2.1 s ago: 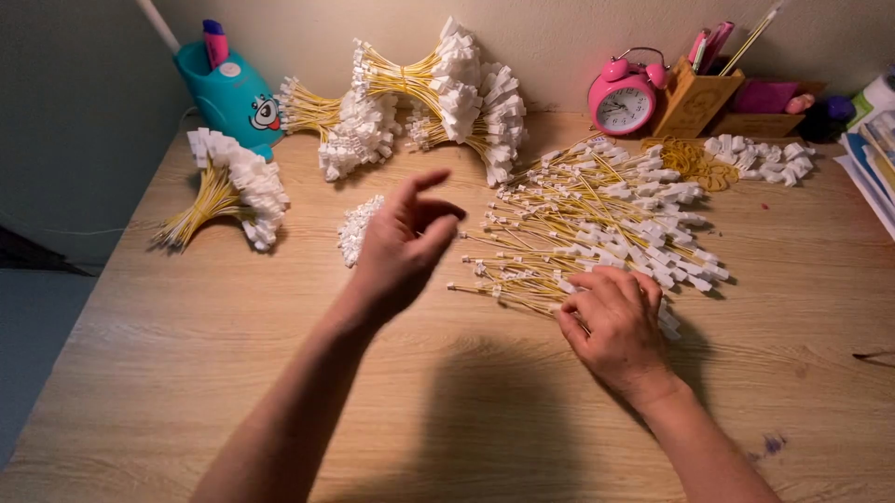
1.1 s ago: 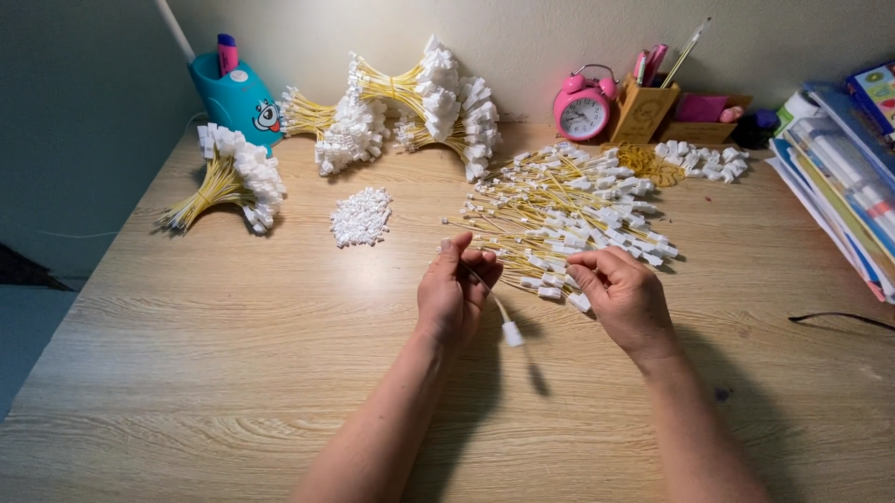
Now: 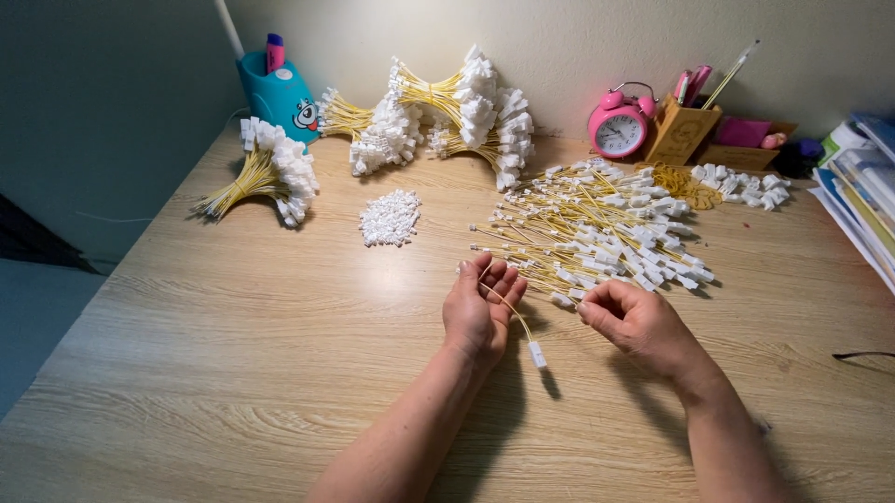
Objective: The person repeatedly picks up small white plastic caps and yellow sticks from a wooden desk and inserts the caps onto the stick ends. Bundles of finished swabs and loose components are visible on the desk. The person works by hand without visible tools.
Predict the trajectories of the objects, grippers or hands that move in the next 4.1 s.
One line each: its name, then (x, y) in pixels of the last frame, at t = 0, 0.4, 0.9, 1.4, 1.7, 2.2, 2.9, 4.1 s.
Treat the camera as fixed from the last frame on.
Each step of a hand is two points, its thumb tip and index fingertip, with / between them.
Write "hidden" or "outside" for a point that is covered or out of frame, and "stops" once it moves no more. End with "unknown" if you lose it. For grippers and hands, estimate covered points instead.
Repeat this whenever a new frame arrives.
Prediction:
bunch of yellow sticks with white caps: (512, 310) (507, 311) (516, 307) (497, 302) (498, 305) (500, 295) (505, 286) (500, 287)
yellow stick with white caps: (536, 281) (557, 279) (524, 275) (514, 310) (511, 309) (508, 295) (515, 289) hidden
left hand: (461, 263)/(487, 258) (466, 260)/(492, 261) (472, 260)/(499, 253) (461, 247)/(483, 245) (458, 250)/(479, 249) (456, 253)/(477, 250) (464, 246)/(487, 240) (459, 245)/(477, 247)
right hand: (584, 313)/(583, 313) (604, 294)/(606, 296) (572, 301)/(578, 297) (567, 295)/(564, 303) (571, 301)/(580, 283) (560, 291)/(570, 287) (558, 297)/(566, 293) (589, 296)/(596, 288)

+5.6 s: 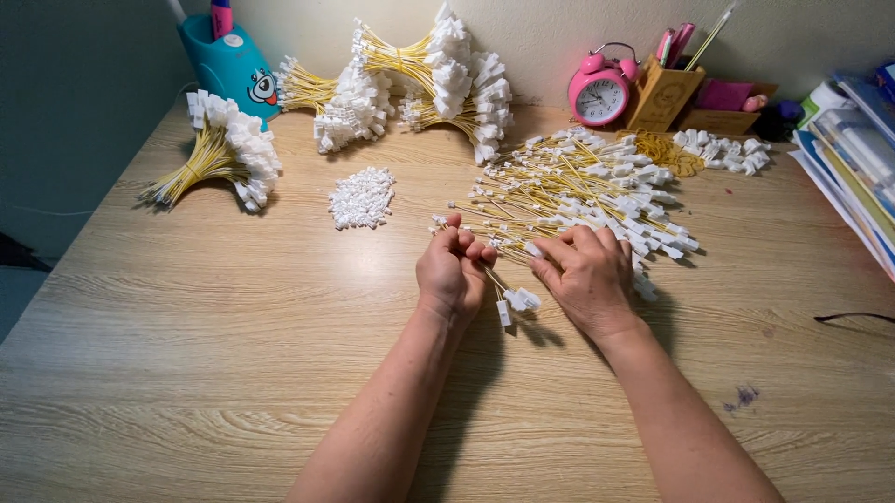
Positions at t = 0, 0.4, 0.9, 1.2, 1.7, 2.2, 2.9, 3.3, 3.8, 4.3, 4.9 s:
yellow stick with white caps: hidden hidden hidden hidden hidden (533, 270) (525, 252) (494, 254) hidden hidden hidden
right hand: (532, 258)/(538, 240) (547, 243)/(554, 239) (532, 275)/(542, 268) (591, 257)/(598, 244) (588, 290)/(595, 278) (574, 303)/(585, 284) (569, 266)/(567, 265) (535, 298)/(545, 296) (604, 260)/(606, 252) (580, 282)/(594, 274) (585, 273)/(586, 263)

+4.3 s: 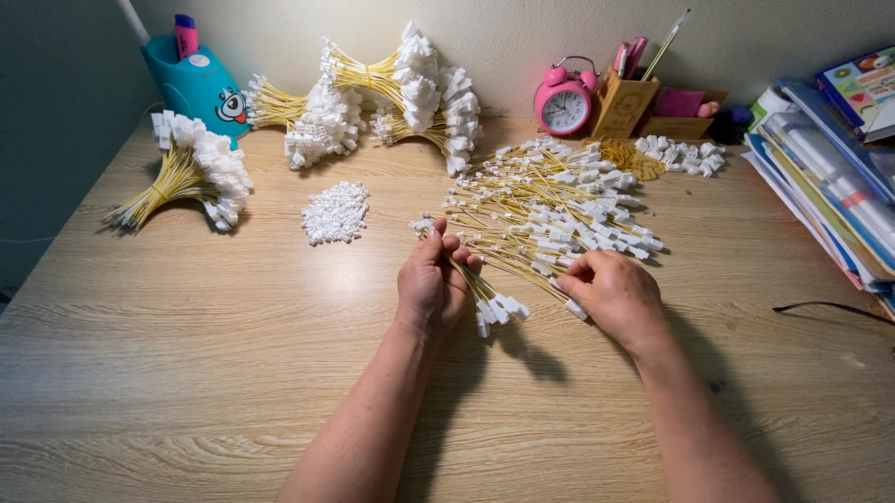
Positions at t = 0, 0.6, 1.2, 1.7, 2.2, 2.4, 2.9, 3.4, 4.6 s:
yellow stick with white caps: hidden (515, 255) (506, 255) (483, 247) (483, 253) (486, 261) hidden hidden hidden
yellow stick with white caps: hidden hidden hidden hidden hidden hidden (536, 284) (530, 273) (512, 251)
right hand: (556, 284)/(570, 275) (561, 275)/(561, 265) (556, 279)/(553, 272) (520, 276)/(522, 280) (515, 295)/(517, 288) (512, 299)/(513, 292) (564, 278)/(562, 263) (561, 323)/(574, 320) (554, 293)/(552, 288)

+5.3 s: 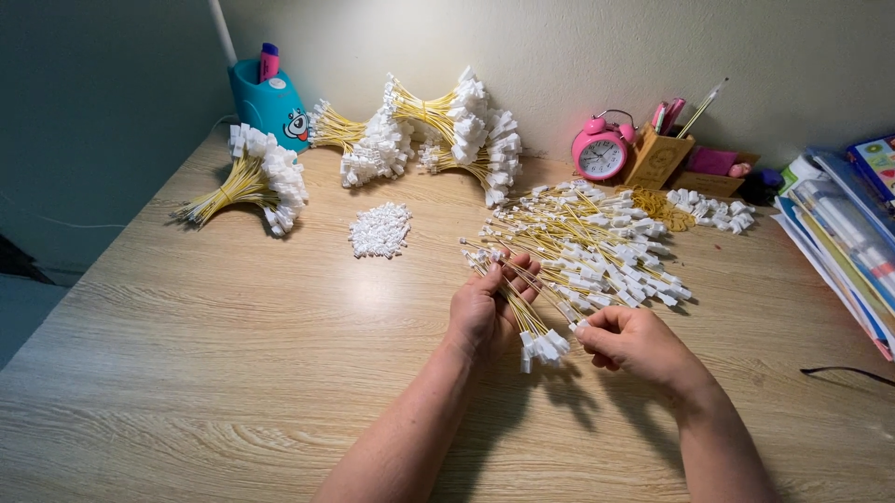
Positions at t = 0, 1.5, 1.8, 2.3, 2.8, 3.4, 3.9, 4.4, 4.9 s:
bunch of yellow sticks with white caps: (515, 303) (525, 299) (512, 299) (503, 297) (505, 301) (509, 298) (497, 296) (496, 298) (509, 305)
left hand: (497, 263)/(507, 251) (504, 260)/(515, 252) (491, 256)/(502, 248) (482, 258)/(491, 252) (484, 260)/(494, 255) (493, 254)/(505, 252) (476, 254)/(489, 250) (476, 257)/(490, 252) (499, 256)/(512, 258)
right hand: (574, 340)/(581, 343) (560, 305)/(561, 304) (569, 320)/(577, 324) (534, 366)/(537, 316) (580, 312)/(577, 294) (661, 321)/(658, 312) (662, 373)/(670, 378) (640, 318)/(637, 308) (641, 332)/(647, 311)

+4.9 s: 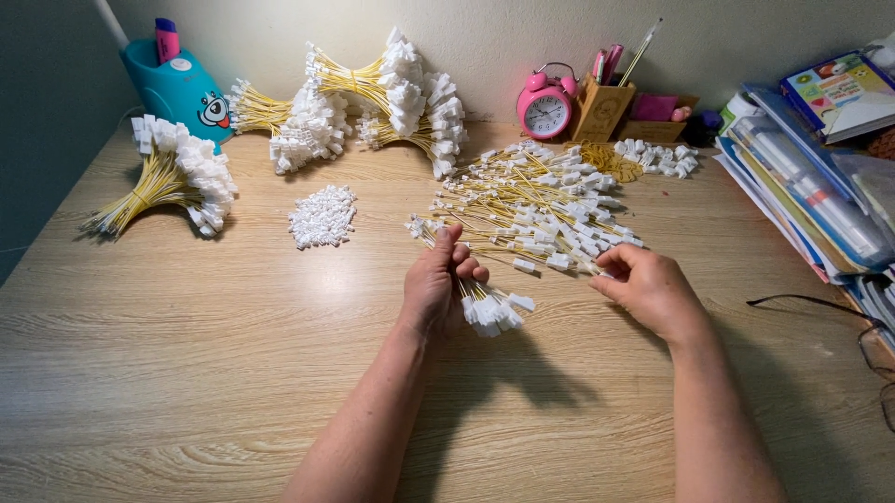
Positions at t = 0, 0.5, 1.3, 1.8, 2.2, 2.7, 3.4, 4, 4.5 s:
bunch of yellow sticks with white caps: (461, 277) (477, 278) (449, 271) (443, 274) (442, 276) (446, 278) (453, 275) (443, 272) (443, 275)
yellow stick with white caps: (562, 249) (486, 247) hidden hidden hidden hidden hidden hidden hidden
yellow stick with white caps: hidden hidden hidden hidden (516, 256) (517, 261) (483, 262) hidden hidden
left hand: (445, 228)/(459, 228) (469, 236)/(474, 241) (426, 227)/(436, 223) (422, 231)/(430, 228) (424, 232)/(433, 230) (430, 234)/(438, 231) (455, 224)/(455, 224) (420, 225)/(435, 229) (417, 227)/(433, 229)
right hand: (594, 286)/(599, 265) (508, 297)/(507, 284) (574, 230)/(573, 222) (515, 268)/(523, 268) (584, 242)/(585, 237) (553, 274)/(554, 261) (511, 289)/(509, 284) (596, 273)/(596, 261) (571, 284)/(567, 262)

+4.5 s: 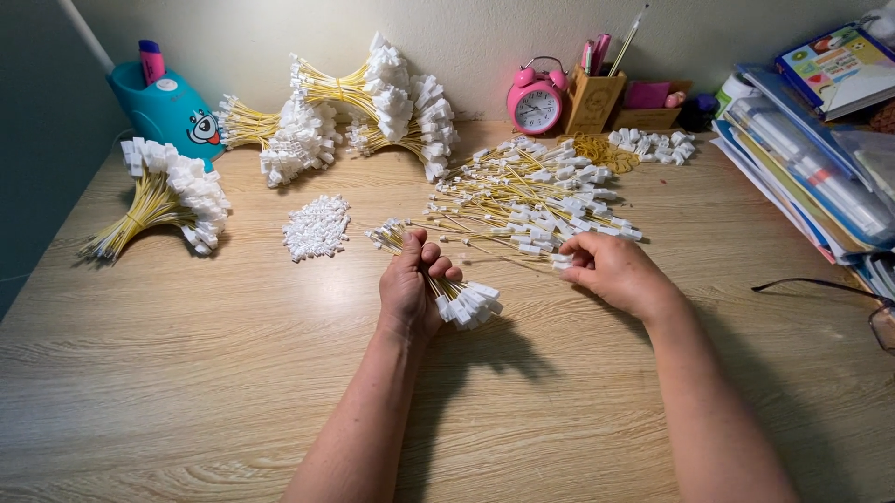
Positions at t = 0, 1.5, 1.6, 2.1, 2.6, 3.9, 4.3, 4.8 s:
right hand: (565, 280)/(560, 257) (543, 243)/(540, 231) (536, 245)/(537, 230) (529, 250)/(532, 241) (516, 265)/(515, 249) (461, 234)/(465, 227) (515, 229)/(515, 220) (505, 249)/(502, 238)

